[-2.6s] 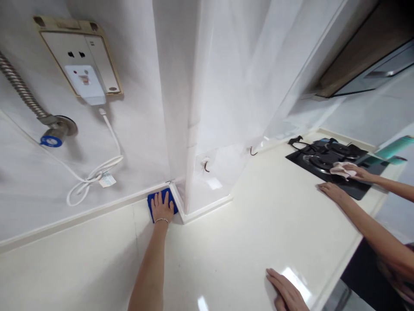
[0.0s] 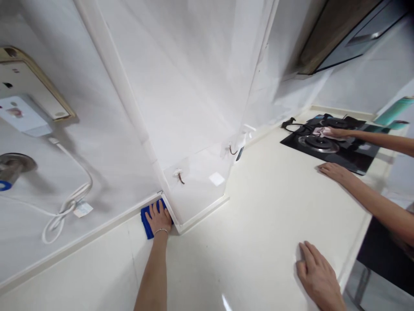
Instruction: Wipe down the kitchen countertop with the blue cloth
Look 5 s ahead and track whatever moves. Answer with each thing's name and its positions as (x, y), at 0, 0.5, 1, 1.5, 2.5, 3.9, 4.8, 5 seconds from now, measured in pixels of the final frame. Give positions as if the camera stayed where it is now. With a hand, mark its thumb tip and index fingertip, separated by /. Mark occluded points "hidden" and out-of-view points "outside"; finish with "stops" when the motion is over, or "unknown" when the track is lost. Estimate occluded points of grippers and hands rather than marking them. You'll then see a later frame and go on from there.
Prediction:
blue cloth: (156, 218) (161, 237) (175, 284) (170, 262) (157, 219) outside outside outside
left hand: (165, 211)/(160, 202) (170, 229)/(165, 218) (185, 270)/(178, 253) (180, 251)/(172, 237) (166, 211)/(161, 203) outside/(235, 307) outside outside

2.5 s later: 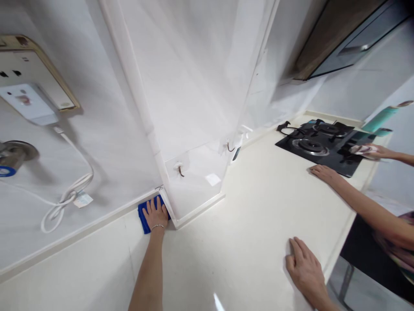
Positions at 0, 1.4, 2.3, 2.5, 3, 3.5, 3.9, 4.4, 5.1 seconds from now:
blue cloth: (153, 213) outside outside outside (260, 309) outside outside outside (158, 288)
left hand: (162, 206)/(158, 198) outside/(227, 295) outside outside/(192, 302) outside/(273, 288) outside outside outside (168, 275)/(163, 256)
right hand: (291, 256)/(291, 239) (292, 256)/(291, 242) (291, 256)/(292, 243) (291, 254)/(292, 240) (292, 253)/(293, 237) (295, 257)/(295, 241) (297, 262)/(298, 246) (296, 264)/(298, 247) (291, 261)/(290, 245)

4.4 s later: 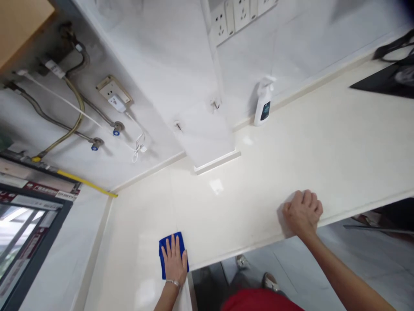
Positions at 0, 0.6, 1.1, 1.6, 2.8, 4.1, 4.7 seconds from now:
blue cloth: (173, 255) (182, 198) (182, 173) (184, 165) (189, 208) (159, 181) (172, 172)
left hand: (182, 252)/(177, 237) (188, 194)/(186, 185) (187, 170)/(186, 163) (189, 161)/(187, 156) (196, 206)/(195, 196) (164, 174)/(160, 172) (178, 167)/(174, 164)

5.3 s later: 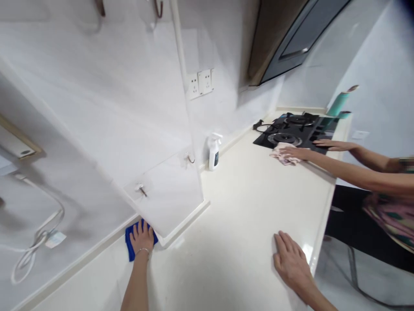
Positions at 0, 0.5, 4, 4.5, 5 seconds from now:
blue cloth: (140, 238) (153, 269) outside (90, 289) (141, 238)
left hand: (149, 229)/(145, 221) (163, 258)/(156, 246) outside (106, 267)/(90, 268) (150, 230)/(144, 222)

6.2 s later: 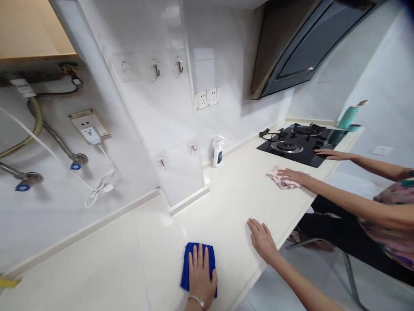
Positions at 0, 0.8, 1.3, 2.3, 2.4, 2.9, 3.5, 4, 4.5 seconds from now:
blue cloth: (199, 269) (154, 290) (168, 281) (154, 207) (154, 206) (162, 232) (176, 306) (180, 282) (184, 263)
left hand: (212, 270)/(206, 249) (168, 275)/(156, 263) (178, 274)/(171, 258) (161, 201)/(159, 196) (161, 200)/(158, 196) (171, 226)/(168, 217) outside/(190, 282) unknown

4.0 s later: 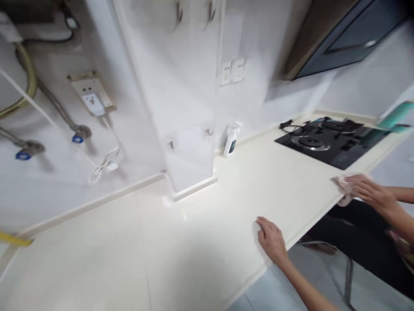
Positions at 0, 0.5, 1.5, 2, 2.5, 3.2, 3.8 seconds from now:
blue cloth: (180, 264) (185, 247) (236, 237) (236, 233) (273, 226) (270, 224) (276, 227)
right hand: (262, 230)/(256, 221) (263, 228)/(256, 218) (261, 231)/(255, 213) (230, 242)/(223, 223) (271, 227)/(261, 212) (262, 224)/(260, 209) (275, 230)/(265, 214)

